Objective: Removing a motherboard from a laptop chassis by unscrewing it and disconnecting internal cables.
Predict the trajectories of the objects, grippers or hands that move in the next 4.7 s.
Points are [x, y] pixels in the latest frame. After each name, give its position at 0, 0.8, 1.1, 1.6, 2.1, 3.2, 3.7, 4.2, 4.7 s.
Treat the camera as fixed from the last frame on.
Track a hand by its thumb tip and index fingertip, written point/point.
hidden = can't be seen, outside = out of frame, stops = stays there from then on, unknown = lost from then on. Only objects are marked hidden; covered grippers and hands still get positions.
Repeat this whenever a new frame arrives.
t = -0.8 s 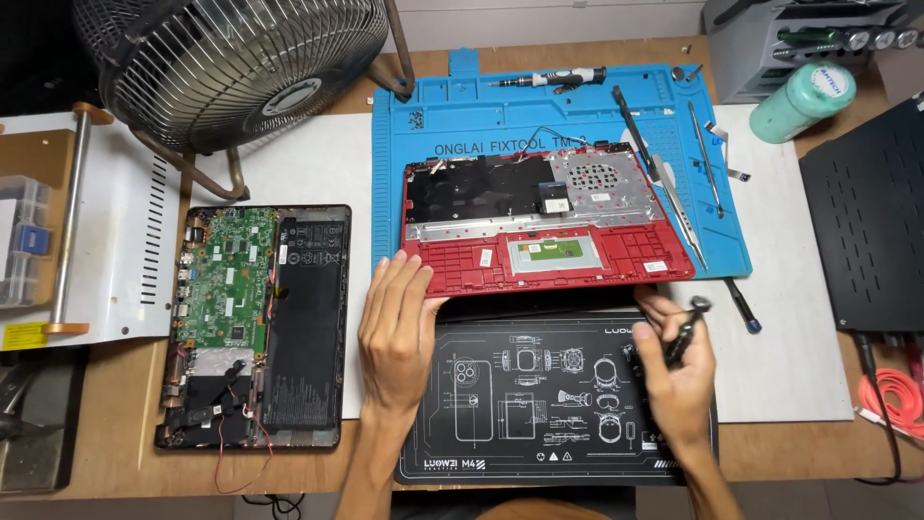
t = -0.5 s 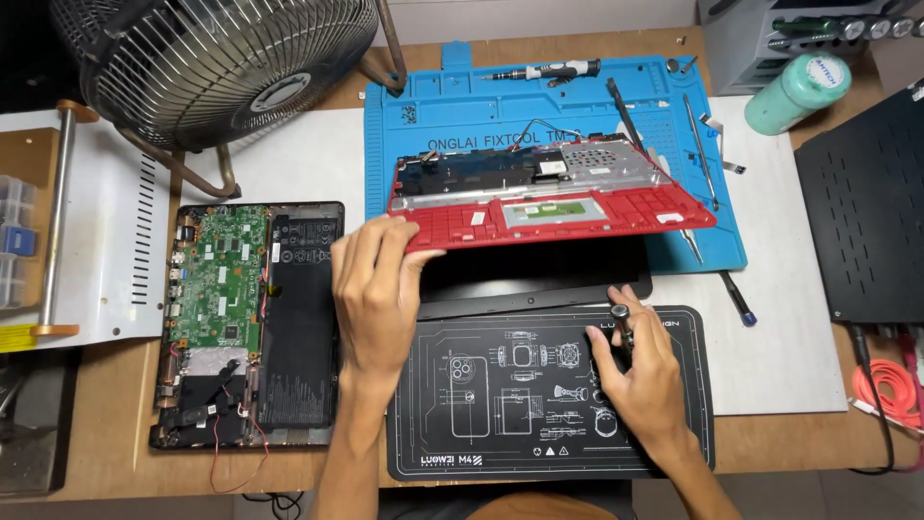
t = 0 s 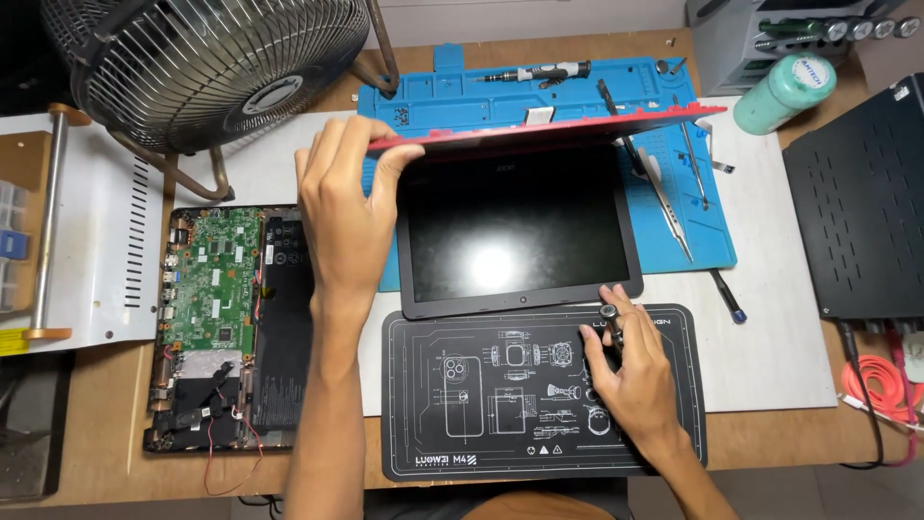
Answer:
red laptop palmrest assembly: [546, 130] [517, 230] [519, 229] [519, 229] [521, 230] [523, 248] [530, 238] [537, 228] [584, 260]
black precision screwdriver with silver cap: [614, 329] [621, 378] [617, 369] [617, 368] [645, 324] [698, 323] [663, 306] [621, 286] [692, 339]
black laptop screen assembly: [517, 231] hidden hidden hidden hidden hidden hidden hidden [410, 286]
left hand: [416, 151]/[393, 159] [454, 319]/[430, 302] [432, 218]/[417, 205] [409, 153]/[406, 155] [406, 142]/[404, 149] [389, 175]/[389, 183] [391, 180]/[389, 181] [391, 184]/[391, 183] [401, 193]/[390, 189]
right hand: [585, 336]/[599, 333] [591, 361]/[608, 377] [589, 357]/[599, 356] [590, 356]/[598, 350] [600, 322]/[632, 318] [647, 312]/[674, 327] [602, 268]/[598, 253] [603, 225]/[593, 221] [678, 289]/[665, 248]

